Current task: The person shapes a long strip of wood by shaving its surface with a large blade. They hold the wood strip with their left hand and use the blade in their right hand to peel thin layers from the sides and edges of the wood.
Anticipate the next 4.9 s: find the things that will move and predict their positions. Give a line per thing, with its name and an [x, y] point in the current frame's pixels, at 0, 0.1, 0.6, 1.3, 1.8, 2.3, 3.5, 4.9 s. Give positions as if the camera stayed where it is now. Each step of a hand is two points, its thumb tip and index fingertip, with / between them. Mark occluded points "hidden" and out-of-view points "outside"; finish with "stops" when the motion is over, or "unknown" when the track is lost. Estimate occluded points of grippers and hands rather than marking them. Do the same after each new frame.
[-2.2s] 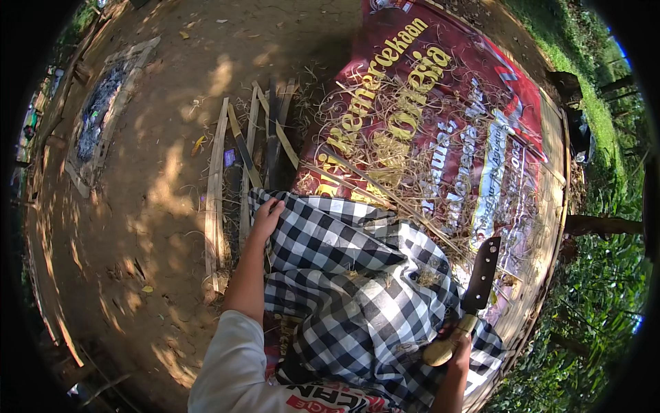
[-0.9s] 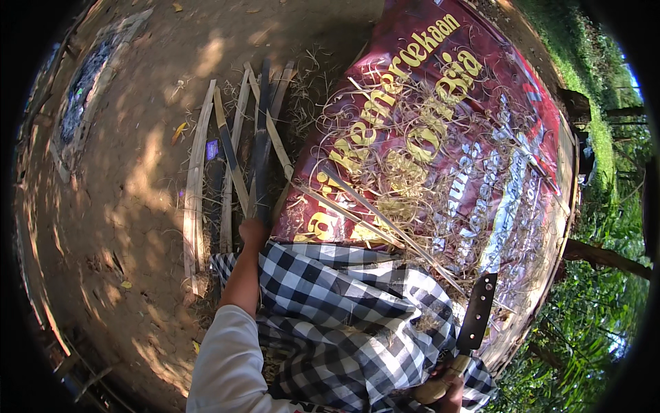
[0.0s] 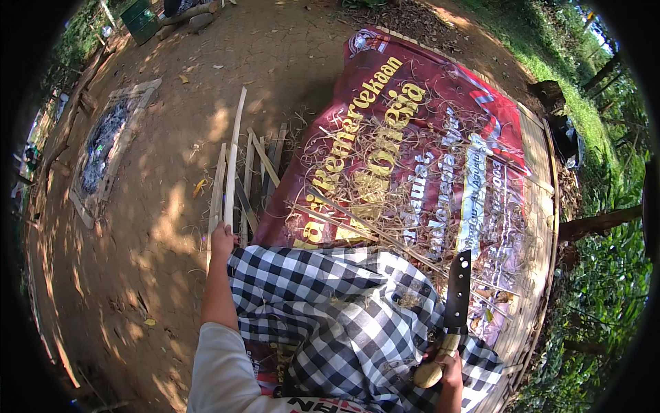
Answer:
large knife with wooden handle: [455, 312] [454, 312] [445, 311] [454, 314] [493, 328] [494, 323] [491, 326] [465, 313]
long bamboo strip, pale with a dark outer side: [232, 165] [222, 151] [154, 72] [387, 82] [424, 259] [403, 293] [390, 348] [434, 327]
left hand: [229, 225]/[230, 227] [223, 221]/[224, 223] [193, 153]/[188, 147] [280, 248]/[288, 245] [315, 361]/[307, 348] [296, 377]/[297, 367] outside/[270, 409] [305, 358]/[287, 369]
right hand: [440, 360]/[435, 347] [438, 362]/[434, 348] [429, 359]/[427, 348] [423, 361]/[424, 348] [446, 363]/[455, 349] [442, 364]/[452, 353] [443, 363]/[451, 353] [429, 362]/[440, 352]

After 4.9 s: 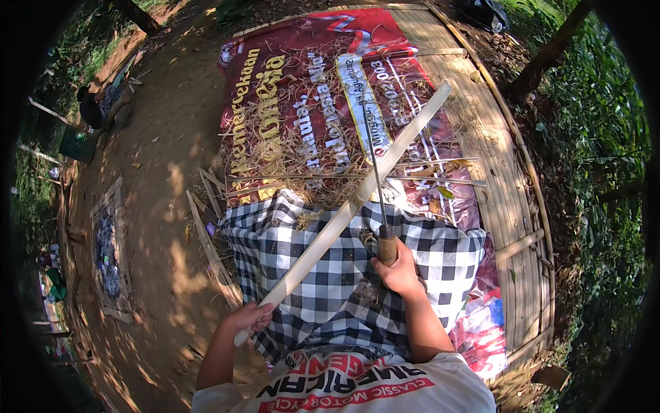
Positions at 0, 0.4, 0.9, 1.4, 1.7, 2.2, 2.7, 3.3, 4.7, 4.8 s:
large knife with wooden handle: [381, 196] [366, 195] [336, 215] [359, 227] [409, 187] [488, 167] [423, 174] [427, 184] [321, 245] [339, 224]
long bamboo strip, pale with a dark outer side: [340, 221] [334, 219] [355, 216] [357, 235] [362, 220] [361, 209] [345, 238] [346, 238] [330, 223] [323, 235]
left hand: [272, 303]/[262, 318] [264, 320]/[262, 332] [262, 320]/[256, 326] [264, 316]/[255, 319] [265, 317]/[256, 318] [258, 322]/[252, 324] [246, 315]/[240, 324] [267, 314]/[263, 313] [276, 310]/[272, 320] [276, 310]/[273, 320]
right hand: [374, 261]/[381, 247] [370, 263]/[379, 247] [375, 269]/[392, 247] [401, 267]/[423, 244] [444, 242]/[468, 226] [480, 227]/[486, 230] [385, 219]/[395, 210] [378, 233]/[389, 223] [358, 274]/[377, 252] [373, 258]/[393, 237]

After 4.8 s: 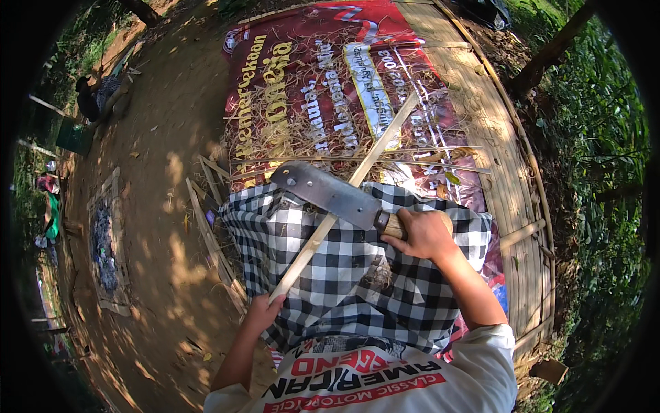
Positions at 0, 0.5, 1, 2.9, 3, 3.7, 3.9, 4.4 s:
large knife with wooden handle: [351, 204] [335, 212] [351, 214] [387, 171] [395, 157] [424, 131] [352, 192] [319, 254]
long bamboo strip, pale with a dark outer side: [330, 219] [344, 199] [341, 217] [349, 204] [349, 204] [355, 215] [351, 220] [349, 231]
right hand: [385, 238]/[404, 218] [372, 247]/[395, 228] [395, 237]/[412, 216] [428, 202]/[444, 185] [436, 193]/[451, 179] [429, 215]/[441, 211] [389, 250]/[407, 236] [359, 286]/[380, 266]

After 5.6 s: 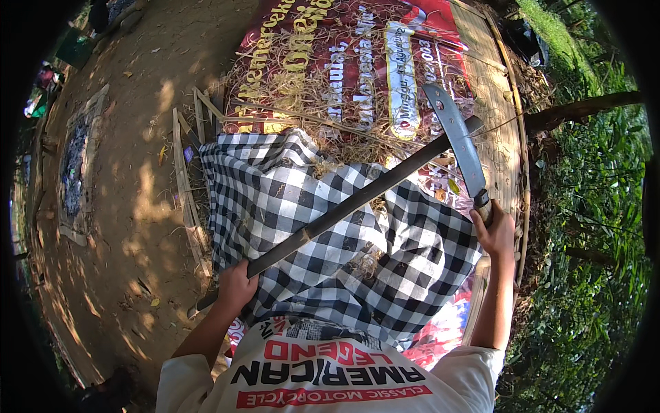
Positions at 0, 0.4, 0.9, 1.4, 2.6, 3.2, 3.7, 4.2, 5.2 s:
large knife with wooden handle: [466, 158] [344, 202] [411, 159] [483, 157] [406, 186] [362, 205] [357, 212] [366, 209] [338, 223]
long bamboo strip, pale with a dark outer side: [341, 211] [327, 217] [334, 206] [349, 194] [340, 203] [335, 208] [336, 208] [326, 204] [331, 175]
left hand: [255, 271]/[247, 270] [252, 270]/[245, 268] [254, 270]/[248, 268] [254, 267]/[248, 266] [254, 268]/[248, 267] [256, 266]/[250, 268] [256, 266]/[249, 268] [256, 264]/[250, 267] [254, 256]/[247, 265]
right hand: [466, 215]/[481, 212] [384, 244]/[407, 226] [444, 212]/[462, 202] [480, 199]/[489, 207] [398, 254]/[406, 248] [371, 270]/[379, 261] [374, 275]/[380, 262] [367, 282]/[371, 273] [354, 289]/[354, 278]

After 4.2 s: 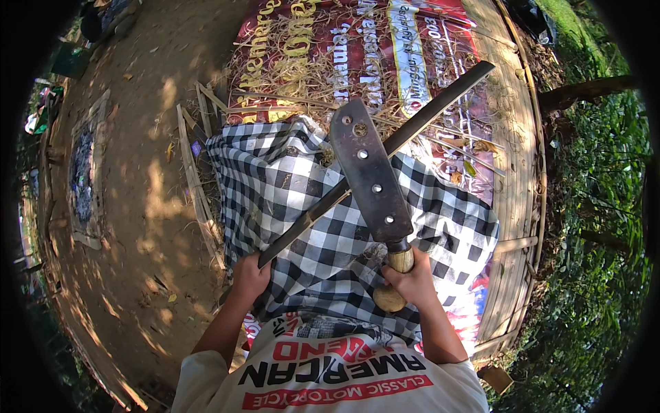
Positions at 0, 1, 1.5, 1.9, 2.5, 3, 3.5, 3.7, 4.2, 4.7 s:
large knife with wooden handle: [379, 196] [350, 212] [331, 242] [320, 251] [327, 240] [337, 219] [341, 214] [335, 213] [336, 219] [351, 212]
long bamboo strip, pale with a dark outer side: [338, 192] [342, 161] [338, 170] [340, 170] [339, 167] [328, 169] [308, 201] [301, 208] [311, 189] [313, 189]
left hand: [269, 258]/[263, 261] [267, 250]/[260, 258] [270, 248]/[263, 257] [273, 246]/[264, 257] [281, 238]/[269, 254] [285, 235]/[273, 240] [275, 253]/[265, 228] [249, 264]/[238, 241] [263, 250]/[251, 254] [288, 234]/[278, 232]
right hand: [383, 274]/[387, 263] [369, 281]/[370, 269] [363, 296]/[362, 281] [362, 296]/[362, 283] [360, 295]/[359, 284] [359, 285]/[359, 276] [363, 276]/[361, 263] [360, 274]/[358, 263] [363, 278]/[363, 266] [368, 280]/[367, 265]

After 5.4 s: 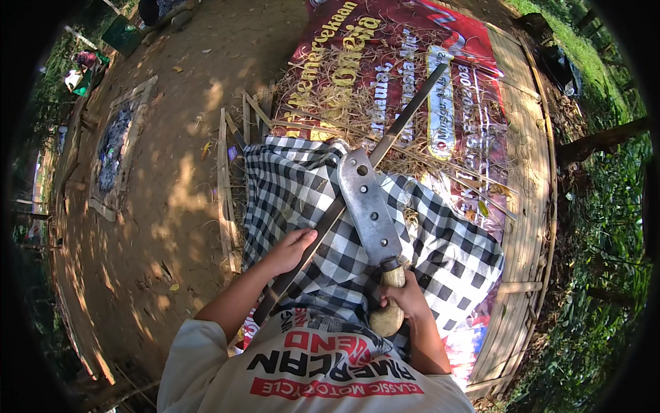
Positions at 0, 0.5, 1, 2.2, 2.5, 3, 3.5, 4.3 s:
large knife with wooden handle: [375, 227] [436, 198] [443, 195] [463, 161] [460, 165] [383, 199] [382, 197] [503, 172]
long bamboo strip, pale with a dark outer side: [339, 204] [346, 191] [366, 180] [377, 181] [385, 190] [386, 190] [388, 187] [396, 186]
left hand: [313, 232]/[316, 246] [302, 240]/[289, 226] [298, 236]/[286, 236] [271, 239]/[258, 254] [273, 241]/[259, 246] [274, 243]/[257, 251] [273, 242]/[254, 245] [275, 239]/[254, 242]
right hand: [381, 290]/[382, 280] [417, 261]/[421, 253] [421, 255]/[427, 251] [459, 220]/[459, 218] [457, 225]/[473, 216] [407, 245]/[429, 224] [406, 237]/[430, 219] [501, 222]/[516, 221]

